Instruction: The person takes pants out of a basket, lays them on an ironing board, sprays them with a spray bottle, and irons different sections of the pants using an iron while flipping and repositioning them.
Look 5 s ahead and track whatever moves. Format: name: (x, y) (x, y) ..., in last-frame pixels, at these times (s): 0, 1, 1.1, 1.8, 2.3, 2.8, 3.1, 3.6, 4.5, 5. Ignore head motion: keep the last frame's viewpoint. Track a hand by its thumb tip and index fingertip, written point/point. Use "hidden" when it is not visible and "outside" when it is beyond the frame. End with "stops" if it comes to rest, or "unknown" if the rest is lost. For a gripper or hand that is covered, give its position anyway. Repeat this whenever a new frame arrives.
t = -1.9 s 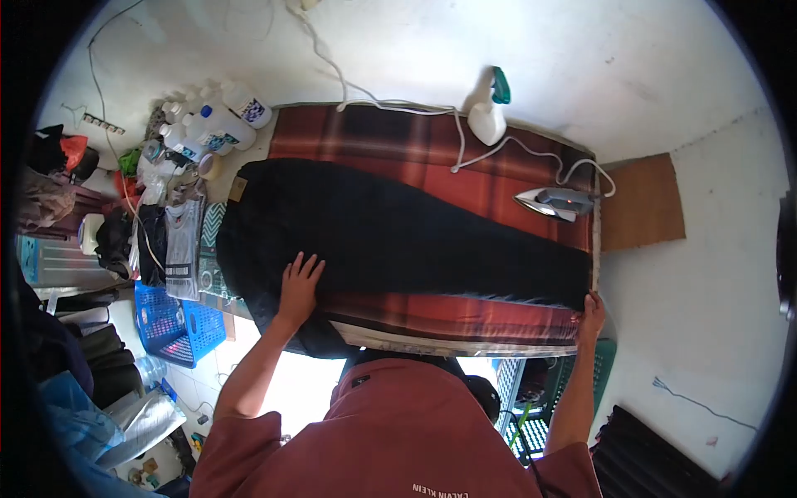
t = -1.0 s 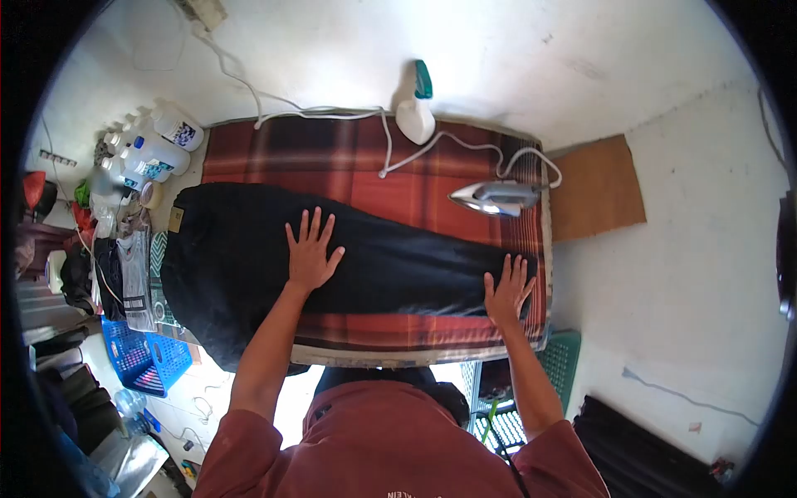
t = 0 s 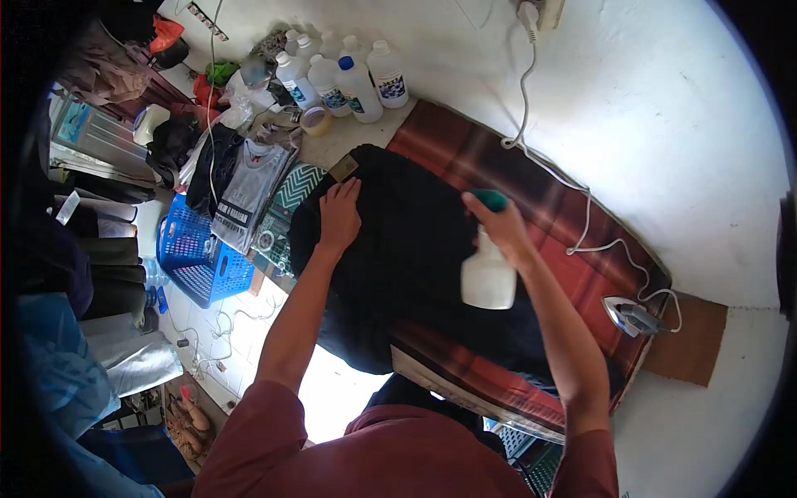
white spray bottle with green nozzle: (488, 264) (579, 431) (588, 439) (533, 314) (533, 181) stops
corded clothes iron: (633, 317) (633, 317) (633, 317) (633, 317) (633, 317) (626, 319) (620, 331) (572, 330) (597, 390) (584, 406)
left hand: (352, 199)/(356, 179) (461, 340)/(464, 323) (460, 340)/(463, 323) unknown
right hand: (469, 191)/(475, 209) (590, 389)/(588, 395) (603, 395)/(601, 401) (504, 267)/(511, 277) (531, 155)/(538, 157) (614, 312)/(636, 303) (612, 327)/(622, 317) (561, 323)/(574, 319) (589, 390)/(602, 386) (579, 409)/(593, 401)

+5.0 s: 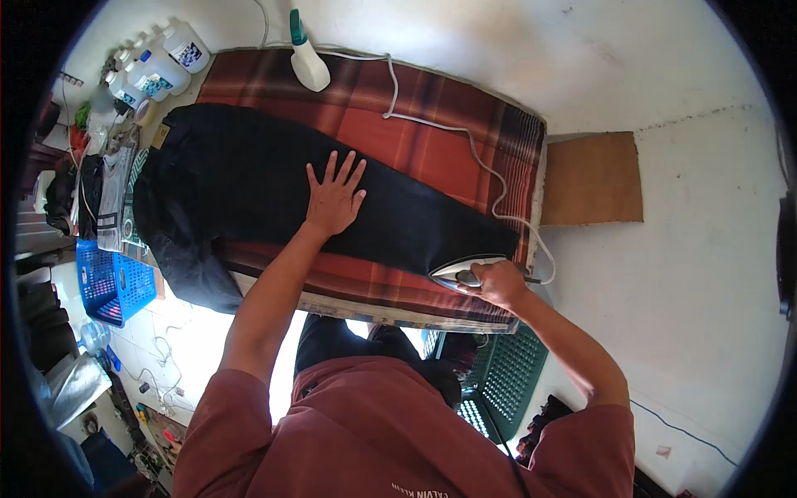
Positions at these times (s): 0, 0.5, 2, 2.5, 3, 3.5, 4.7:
corded clothes iron: (471, 275) (467, 238) (480, 233) (445, 256) (287, 192) (226, 137) (197, 180)
right hand: (464, 280)/(483, 267) (454, 234)/(473, 227) (468, 232)/(485, 222) (437, 253)/(459, 243) (282, 195)/(301, 182) (220, 151)/(234, 137) (191, 198)/(203, 187)

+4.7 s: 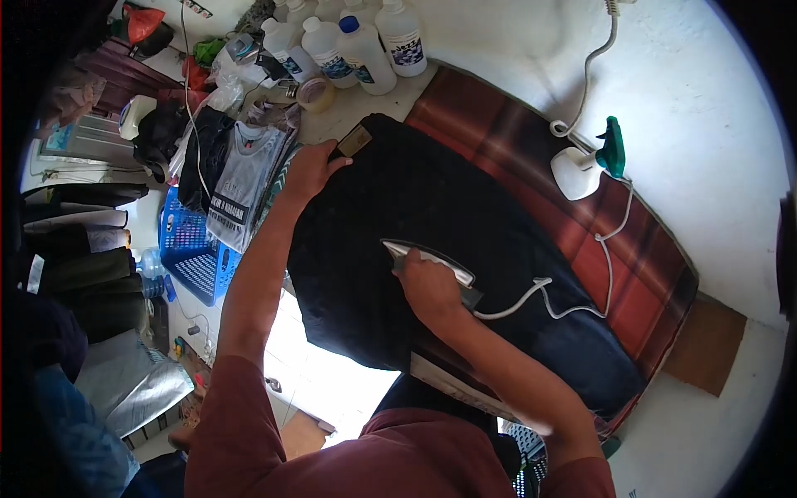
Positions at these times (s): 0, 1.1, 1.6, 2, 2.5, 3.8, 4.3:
corded clothes iron: (431, 270) (491, 280) (539, 344) (584, 367) (599, 410) (588, 394) (627, 391)
left hand: (351, 158)/(332, 150) (407, 201)/(403, 173) (466, 260)/(459, 227) unknown
right hand: (396, 267)/(415, 259) (475, 284)/(493, 272) (528, 346)/(545, 332) (570, 369)/(584, 357) (591, 409)/(605, 399) (577, 399)/(592, 386) (619, 386)/(632, 379)

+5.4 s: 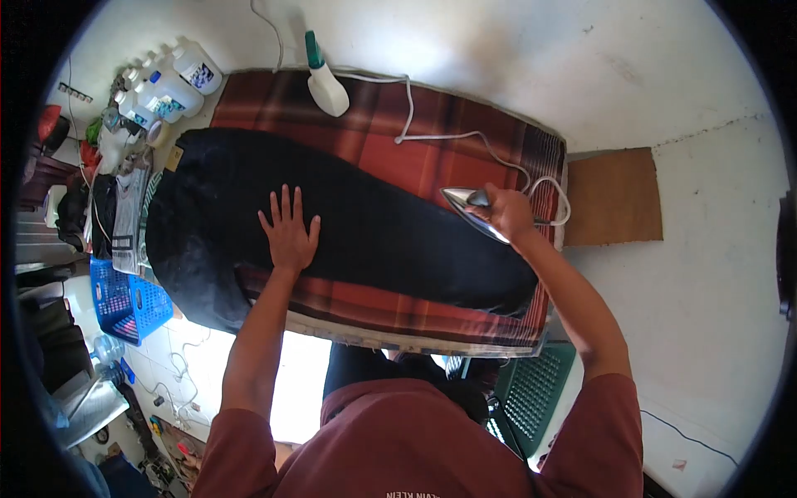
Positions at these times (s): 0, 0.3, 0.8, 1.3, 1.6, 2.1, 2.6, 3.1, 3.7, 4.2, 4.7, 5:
black jeans: (311, 222) (311, 222) (311, 222) (311, 222) (311, 222) (330, 219) (391, 265) (471, 273) (673, 255) (733, 294) (647, 196) (497, 80)
corded clothes iron: (479, 212) (518, 182) (528, 118) stops
left hand: (314, 214)/(296, 185) (314, 214)/(295, 184) (315, 215)/(295, 185) (311, 214)/(291, 186) (182, 179)/(165, 174) (245, 315)/(236, 302) (307, 383)/(310, 335) (380, 419)/(366, 389) unknown
right hand: (468, 206)/(488, 196) (521, 157)/(529, 168) (563, 123)/(550, 117) (558, 117)/(548, 116) (561, 138)/(559, 138) (259, 298)/(262, 287) (387, 377)/(382, 359) (596, 453)/(596, 427) unknown

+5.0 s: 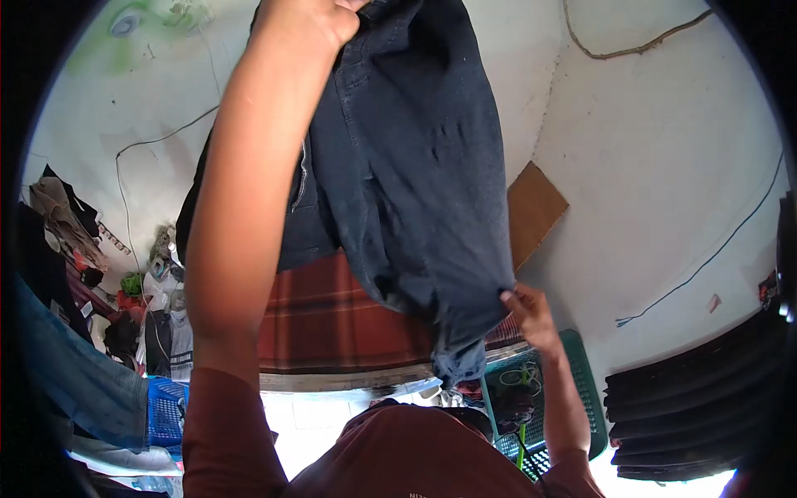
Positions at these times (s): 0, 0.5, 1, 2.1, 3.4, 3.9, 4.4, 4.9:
black jeans: (398, 187) (351, 158) (313, 240) (438, 315) hidden hidden hidden (346, 258)
left hand: outside (171, 14)/(187, 8) (178, 118)/(202, 125) (425, 341)/(421, 316) unknown
right hand: (500, 294)/(497, 286) (518, 274)/(523, 258) (525, 226)/(522, 225) (456, 332)/(456, 329) unknown

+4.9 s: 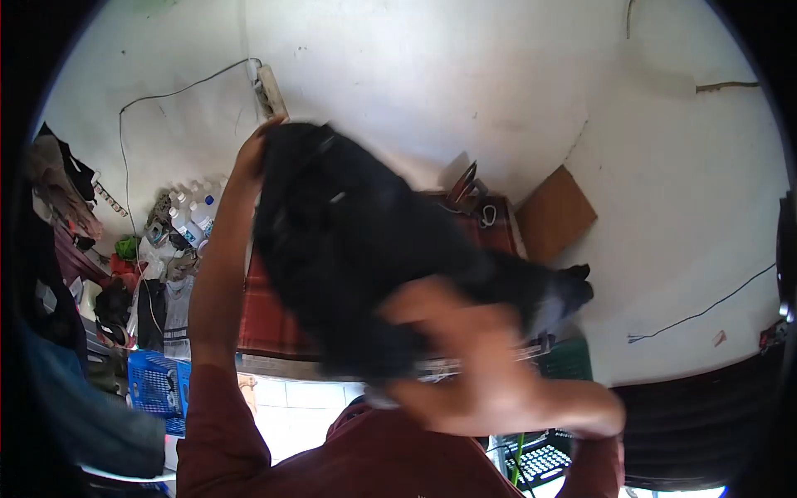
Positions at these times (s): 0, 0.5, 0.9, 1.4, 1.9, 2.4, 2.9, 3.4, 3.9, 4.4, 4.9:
black jeans: (386, 249) (355, 328) (348, 326) (340, 327) (340, 323) (340, 325) (337, 320) (335, 320) (330, 321) (338, 331) (330, 329)
left hand: (276, 129)/(285, 117) (262, 327)/(249, 323) (253, 357)/(261, 371) (248, 364)/(244, 355) (273, 385)/(263, 378) (240, 377)/(239, 372) (265, 353)/(256, 354) (249, 350)/(243, 341) (237, 355)/(227, 341) (249, 374)/(249, 378) (239, 351)/(232, 340)
right hand: (393, 370)/(394, 305) (432, 336)/(435, 331) (525, 320)/(527, 324) (539, 308)/(537, 310) (539, 308)/(534, 308) (545, 305)/(539, 305) (552, 273)/(545, 272) (553, 277)/(544, 273) (556, 289)/(548, 283) (544, 307)/(535, 301) (551, 304)/(543, 301)

